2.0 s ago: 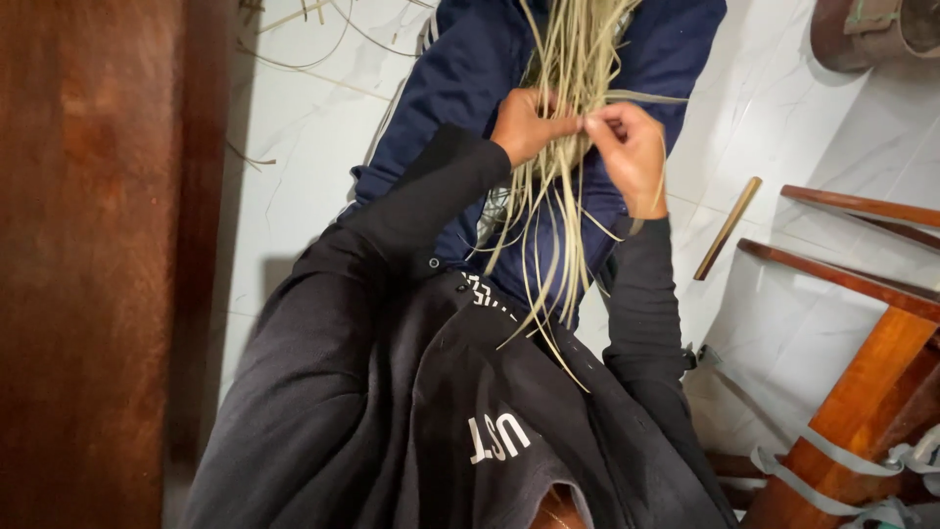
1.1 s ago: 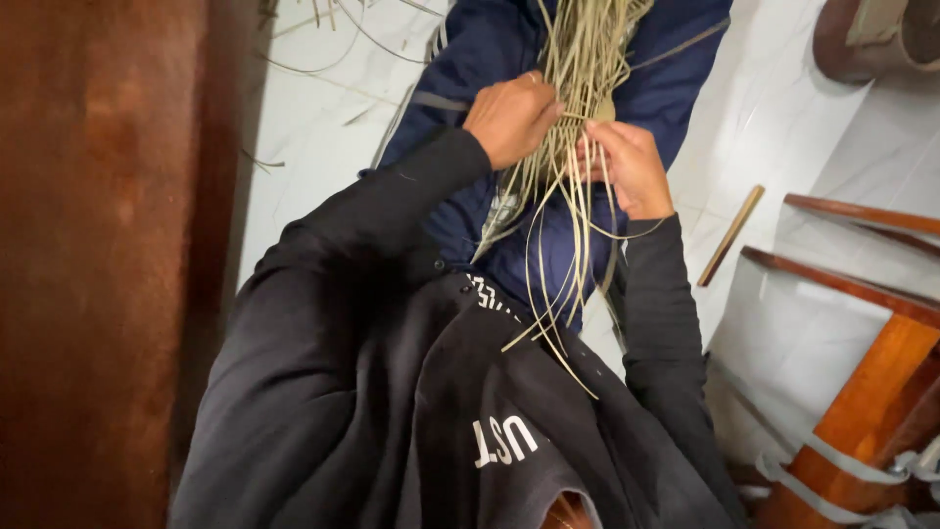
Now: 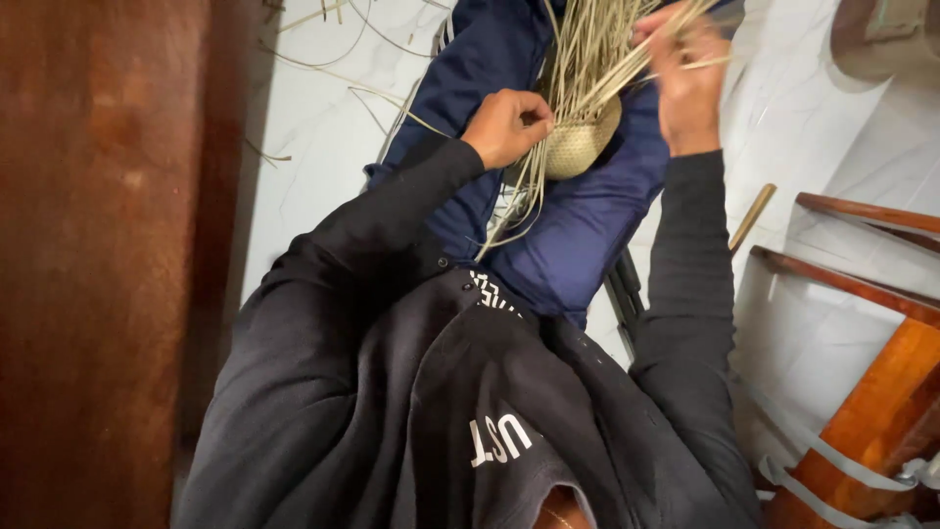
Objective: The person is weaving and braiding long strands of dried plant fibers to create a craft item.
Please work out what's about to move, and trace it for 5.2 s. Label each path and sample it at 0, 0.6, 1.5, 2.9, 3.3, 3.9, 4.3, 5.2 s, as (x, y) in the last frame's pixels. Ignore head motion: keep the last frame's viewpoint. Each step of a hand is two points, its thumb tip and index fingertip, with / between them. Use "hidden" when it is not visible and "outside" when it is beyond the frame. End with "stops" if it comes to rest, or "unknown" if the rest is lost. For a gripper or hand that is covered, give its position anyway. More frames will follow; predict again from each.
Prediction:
left hand: (543, 128)/(545, 128) (548, 125)/(551, 127) (557, 119)/(560, 118) (563, 112)/(561, 113) (565, 119)/(560, 122) (565, 124)/(559, 121) (567, 122)/(554, 127) (567, 118)/(548, 123)
right hand: (625, 57)/(628, 43) (556, 129)/(561, 133) (568, 111)/(576, 110) (567, 125)/(575, 123) (571, 117)/(581, 112) (571, 115)/(587, 115) (583, 114)/(579, 120) (580, 124)/(579, 131)

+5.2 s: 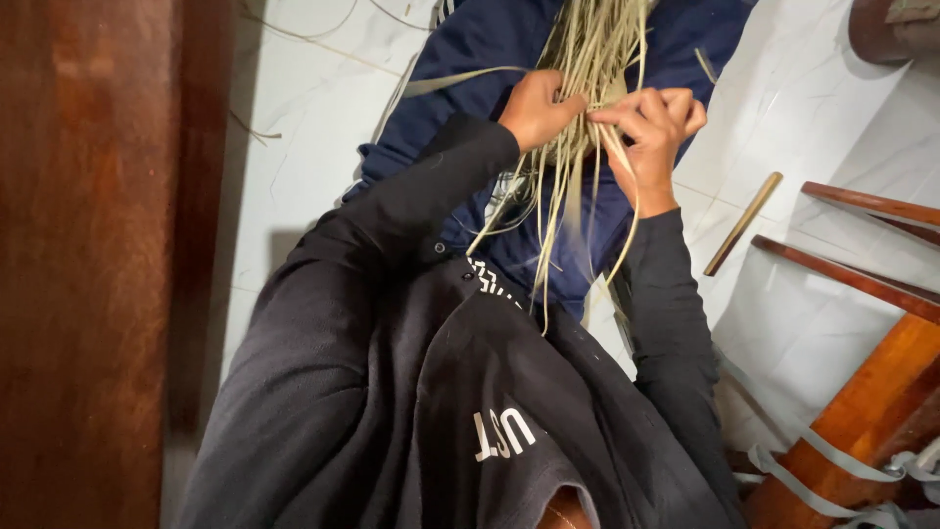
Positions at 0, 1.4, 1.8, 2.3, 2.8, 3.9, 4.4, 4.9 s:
partly woven straw basket with long loose strands: (585, 112) (590, 106) (592, 107) (593, 105) (591, 95) (593, 95) (607, 103) (606, 100)
left hand: (577, 106)/(556, 110) (591, 114)/(583, 109) (584, 111)/(579, 101) (578, 110)/(573, 102) (590, 94)/(575, 100) (600, 113)/(592, 95) (612, 102)/(603, 90) (600, 96)/(586, 83)
right hand: (592, 114)/(590, 121) (604, 102)/(609, 106) (629, 99)/(630, 95) (602, 102)/(605, 96) (526, 197)/(554, 157) (615, 112)/(608, 102) (490, 176)/(476, 176) (637, 130)/(621, 133)

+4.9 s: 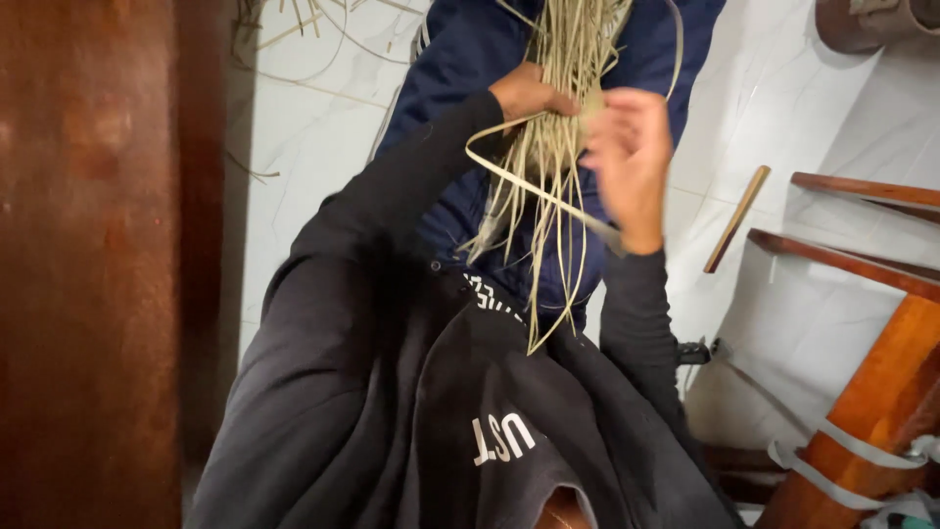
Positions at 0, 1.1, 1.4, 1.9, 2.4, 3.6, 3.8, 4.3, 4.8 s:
partly woven straw basket with long loose strands: (566, 106) (563, 112) (560, 118) (557, 116) (551, 116) (552, 106) stops
left hand: (564, 102)/(552, 92) (526, 128)/(511, 117) (518, 126)/(511, 121) (513, 123)/(513, 123) (515, 126)/(517, 123) (528, 122)/(528, 116) (526, 122)/(530, 116) (526, 114)/(529, 110) (527, 111)/(524, 105)
right hand: (589, 130)/(574, 135) (579, 138)/(566, 141) (580, 140)/(568, 144) (581, 151)/(582, 114) (598, 88)/(598, 74) (537, 115)/(540, 112) (534, 112)/(541, 97) (527, 122)/(543, 109) (536, 125)/(540, 120)

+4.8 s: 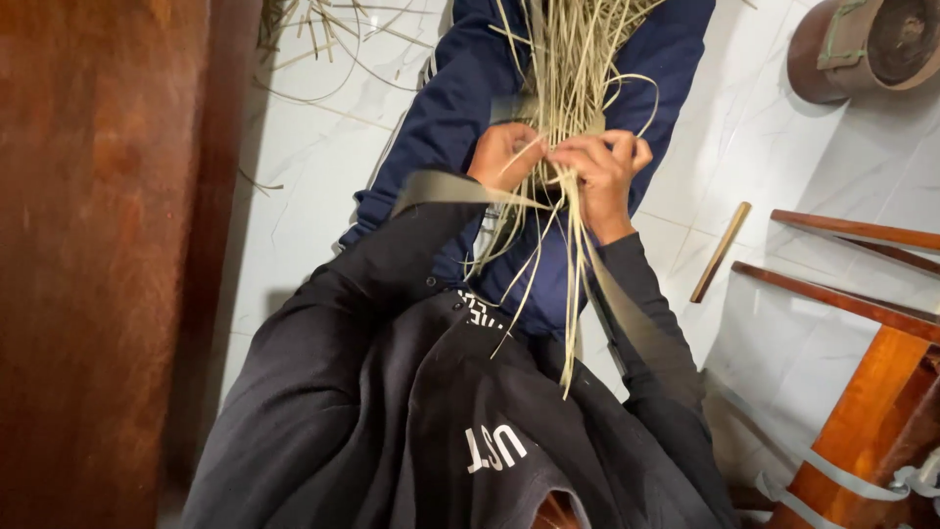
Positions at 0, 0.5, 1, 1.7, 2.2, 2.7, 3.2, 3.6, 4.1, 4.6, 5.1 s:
left hand: (538, 147)/(536, 141) (543, 146)/(538, 142) (552, 144)/(542, 151) (547, 144)/(543, 135) (551, 144)/(544, 152) (554, 159)/(552, 155) (556, 161)/(560, 153) (557, 157)/(553, 156) (560, 153)/(557, 150) (575, 133)/(546, 142) (567, 90)/(539, 102)
right hand: (548, 159)/(551, 155) (549, 163)/(552, 157) (562, 132)/(570, 134) (565, 153)/(563, 162) (558, 153)/(562, 162) (562, 150)/(567, 151) (568, 147)/(573, 150) (571, 149)/(578, 159) (567, 138)/(582, 144) (535, 194)/(540, 187) (625, 303)/(604, 288)

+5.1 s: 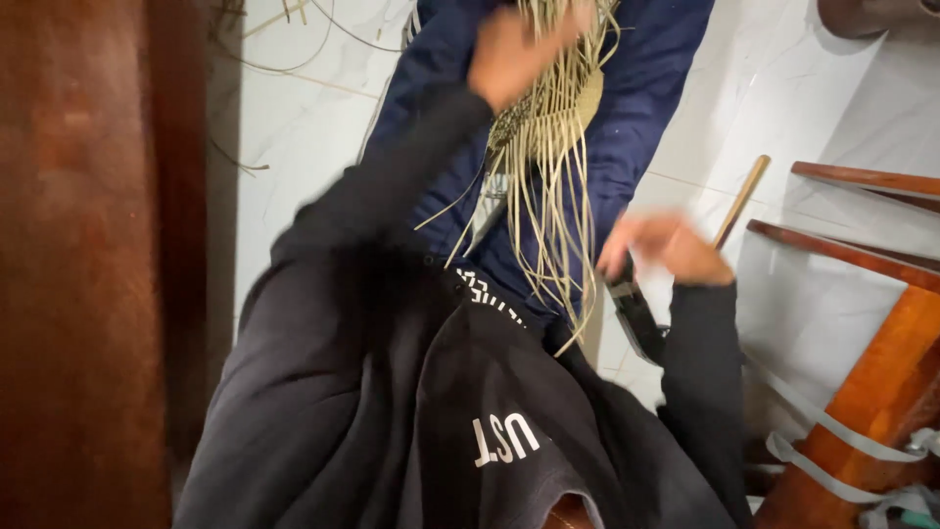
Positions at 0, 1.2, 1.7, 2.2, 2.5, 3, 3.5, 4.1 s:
partly woven straw basket with long loose strands: (555, 106) (574, 95) (574, 96) (575, 101) (569, 101) (564, 103) (566, 99) (562, 90)
left hand: (574, 26)/(541, 41) (538, 113)/(527, 76) (546, 98)/(530, 103) (527, 113)/(528, 111) (526, 109)/(526, 111) (529, 111)/(528, 111) (527, 107)/(528, 107) (526, 100)/(524, 99)
right hand: (633, 274)/(612, 257) (499, 169)/(495, 154) (587, 107)/(576, 113) (596, 107)/(586, 125) (567, 136)/(554, 105) (548, 122)/(550, 102) (594, 37)/(606, 17) (544, 92)/(558, 86)

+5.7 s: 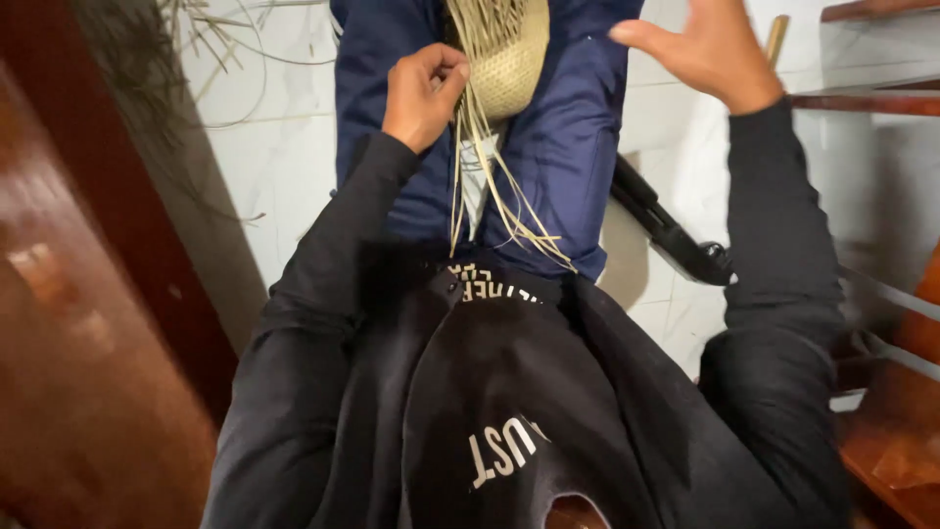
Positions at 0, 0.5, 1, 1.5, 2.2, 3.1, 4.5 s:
partly woven straw basket with long loose strands: (499, 62) (507, 48) (508, 48) (515, 39) (506, 48) (508, 57) (508, 39)
left hand: (461, 74)/(463, 73) (466, 68)/(469, 66) (476, 65)/(477, 63) (477, 63)/(482, 58) (471, 70)/(475, 69) (477, 72)/(481, 75) (490, 64)/(489, 56)

